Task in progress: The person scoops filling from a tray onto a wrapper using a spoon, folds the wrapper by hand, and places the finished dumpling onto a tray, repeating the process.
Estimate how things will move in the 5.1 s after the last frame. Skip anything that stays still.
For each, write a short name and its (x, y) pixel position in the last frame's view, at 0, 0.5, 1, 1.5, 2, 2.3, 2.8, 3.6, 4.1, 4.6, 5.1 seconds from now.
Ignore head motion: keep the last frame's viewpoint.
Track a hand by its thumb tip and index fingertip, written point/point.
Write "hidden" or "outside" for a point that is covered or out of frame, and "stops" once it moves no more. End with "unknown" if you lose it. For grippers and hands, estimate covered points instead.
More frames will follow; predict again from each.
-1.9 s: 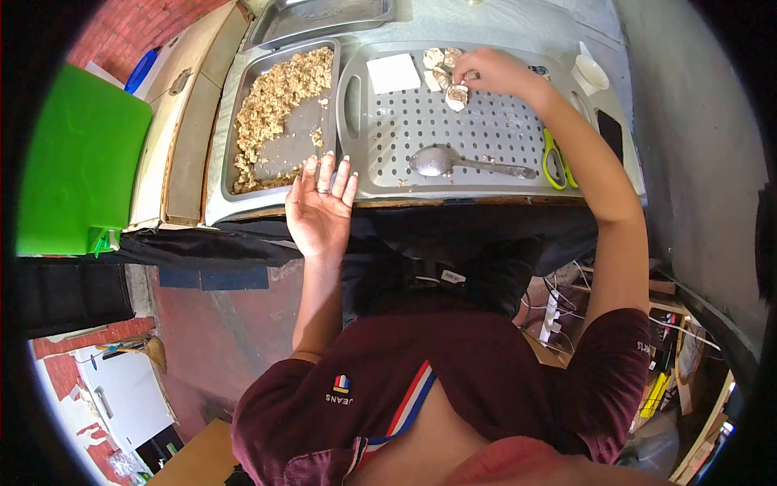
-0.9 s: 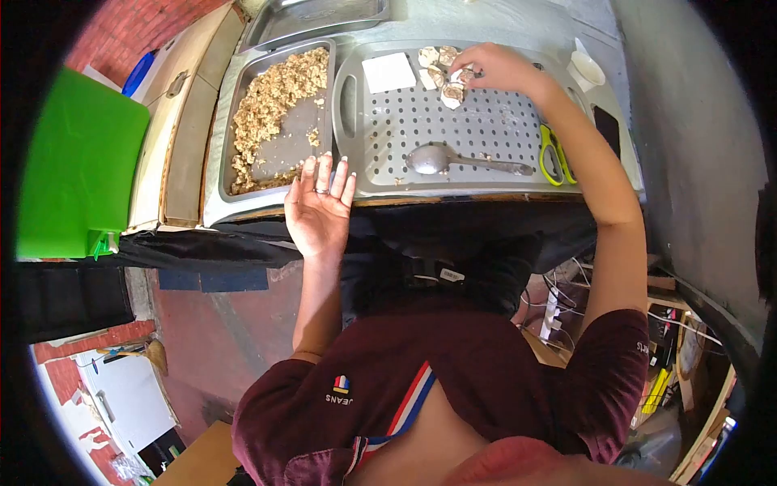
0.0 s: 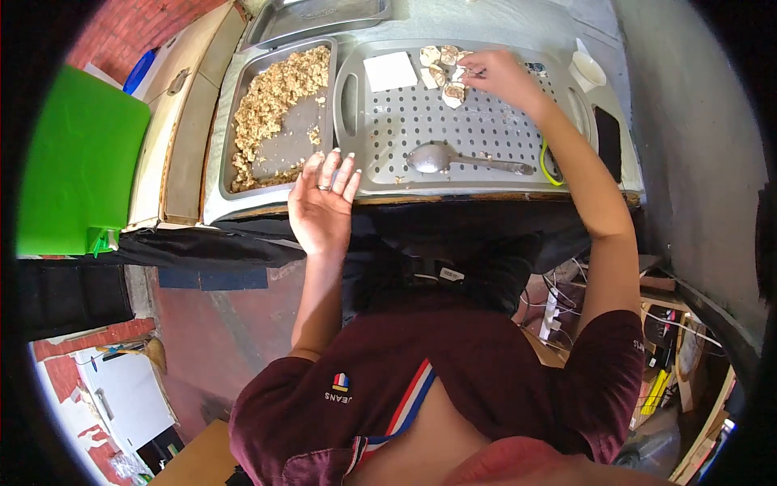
filled dumpling in white wrapper: (461, 73) (467, 76) (479, 67) (434, 138) (425, 154) (423, 154) stops
left hand: (299, 180)/(319, 155) (362, 121)/(387, 107) (394, 117)/(409, 103) (405, 107)/(432, 86) (402, 117)/(421, 99) (397, 119)/(421, 102) (388, 124)/(428, 115) (393, 121)/(412, 140) (393, 120)/(427, 125) (397, 121)/(426, 134) (394, 122)/(417, 100)
right hand: (466, 80)/(461, 64) (464, 81)/(451, 69) (482, 69)/(474, 60) (446, 145)/(428, 129) (439, 168)/(431, 139) (431, 169)/(432, 147) (429, 167)/(430, 147) (430, 166)/(429, 150) (427, 165)/(420, 152) (425, 167)/(421, 154) (434, 159)/(428, 135)

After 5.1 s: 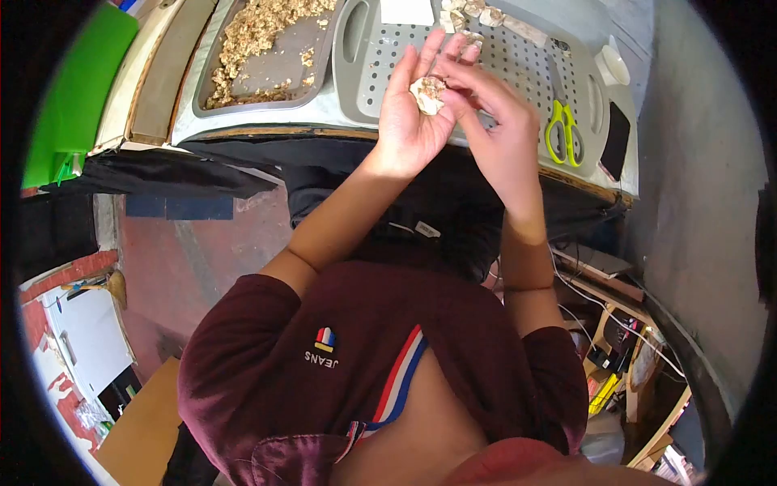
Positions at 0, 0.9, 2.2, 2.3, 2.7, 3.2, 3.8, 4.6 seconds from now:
filled dumpling in white wrapper: (427, 94) (438, 105) (434, 115) (437, 116) (438, 121) (424, 109) (426, 107) (436, 115)
left hand: (406, 49)/(438, 33) (420, 59)/(462, 46) (411, 64)/(455, 48) (414, 67)/(458, 49) (433, 69)/(468, 53) (410, 61)/(442, 41) (413, 56)/(444, 41) (413, 57)/(468, 50)
right hand: (445, 97)/(444, 69) (441, 117)/(427, 89) (447, 132)/(432, 100) (447, 127)/(433, 102) (443, 124)/(432, 108) (435, 131)/(427, 87) (437, 135)/(429, 96) (438, 133)/(430, 100)

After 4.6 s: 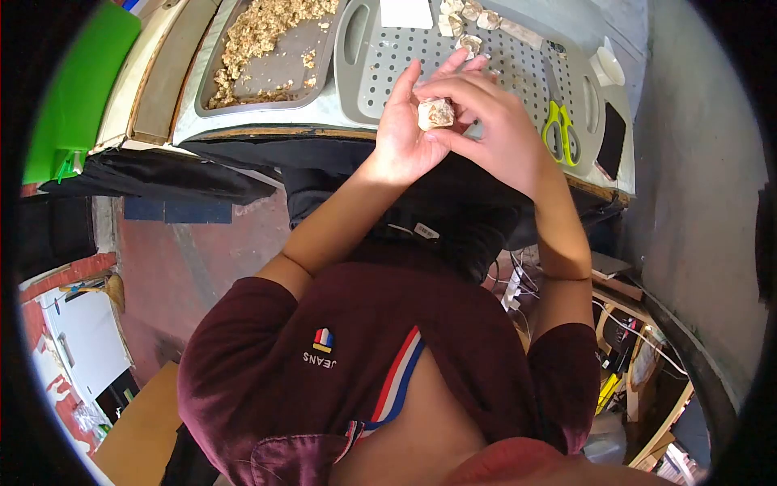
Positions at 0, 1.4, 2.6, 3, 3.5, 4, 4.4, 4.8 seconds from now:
filled dumpling in white wrapper: (436, 114) (495, 40) hidden (497, 41) stops
filled dumpling in white wrapper: (469, 45) (469, 45) (474, 42) (504, 20) (479, 31) stops
right hand: (437, 131)/(430, 99) (489, 41)/(499, 25) (467, 48)/(471, 34) (515, 22)/(495, 6) (470, 36)/(473, 24) (470, 33)/(475, 22) (493, 30)/(500, 16) (494, 49)/(508, 34)

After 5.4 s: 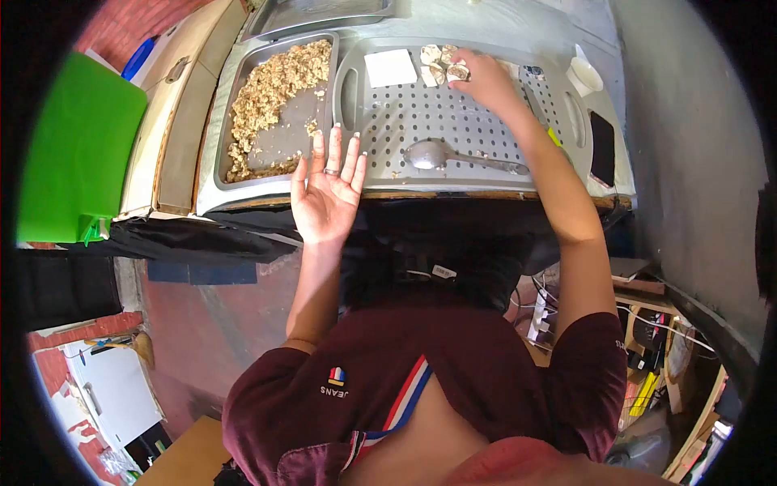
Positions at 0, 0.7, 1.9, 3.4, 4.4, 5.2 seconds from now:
filled dumpling in white wrapper: (458, 73) (441, 145) (443, 163) (410, 148) (422, 140) (426, 151)
metal spoon: (448, 154) hidden hidden hidden (463, 163) (461, 172)
left hand: (300, 160)/(318, 134) (454, 166)/(446, 128) (468, 163)/(467, 156) (414, 122)/(417, 148) (458, 136)/(453, 148) (460, 156)/(453, 157)
right hand: (452, 84)/(456, 64) (442, 154)/(438, 133) (448, 172)/(448, 158) (474, 156)/(481, 144) (488, 179)/(495, 177) (481, 184)/(489, 182)

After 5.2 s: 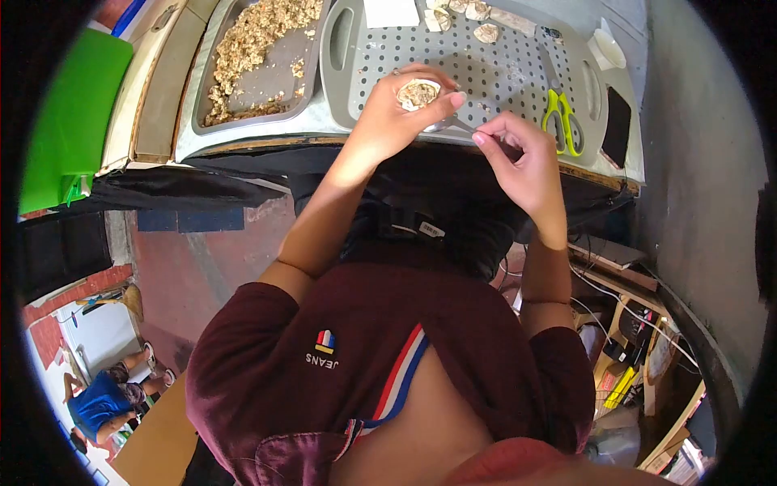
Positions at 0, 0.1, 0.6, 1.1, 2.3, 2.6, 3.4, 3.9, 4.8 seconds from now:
left hand: (457, 103)/(449, 104) (459, 106)/(450, 105) (457, 91)/(444, 109) (452, 91)/(441, 110) (437, 71)/(437, 106) (439, 74)/(439, 106) (446, 91)/(443, 106) (449, 94)/(439, 109) (433, 74)/(430, 111)

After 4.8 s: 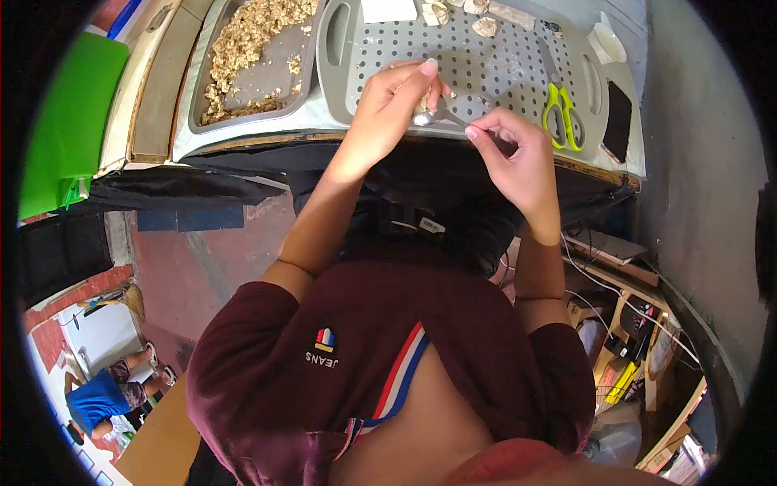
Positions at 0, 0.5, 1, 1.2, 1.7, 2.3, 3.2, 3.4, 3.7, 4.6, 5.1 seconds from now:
filled dumpling in white wrapper: (416, 97) (410, 91) (425, 88) (430, 91) (454, 39) (465, 22) (464, 24) (464, 24) (464, 24) hidden hidden
metal spoon: (450, 117) (450, 117) (458, 112) (459, 114) (492, 120) (526, 143) (522, 97) (458, 66) (431, 68) stops
left hand: (431, 68)/(429, 105) (430, 73)/(429, 106) (440, 111)/(450, 75) (446, 113)/(458, 86) (462, 27)/(479, 28) (472, 35)/(486, 19) outside (242, 24)/(228, 12) (200, 90)/(194, 82) (209, 105)/(205, 92) (208, 106)/(207, 94)
right hand: (472, 131)/(480, 132) (472, 132)/(480, 133) (483, 129)/(490, 130) (488, 131)/(494, 133) (530, 148)/(533, 150) (555, 172)/(557, 174) (552, 133)/(555, 123) (492, 94)/(491, 82) (451, 69)/(448, 62) (391, 19)/(381, 3) (393, 15)/(382, 0)

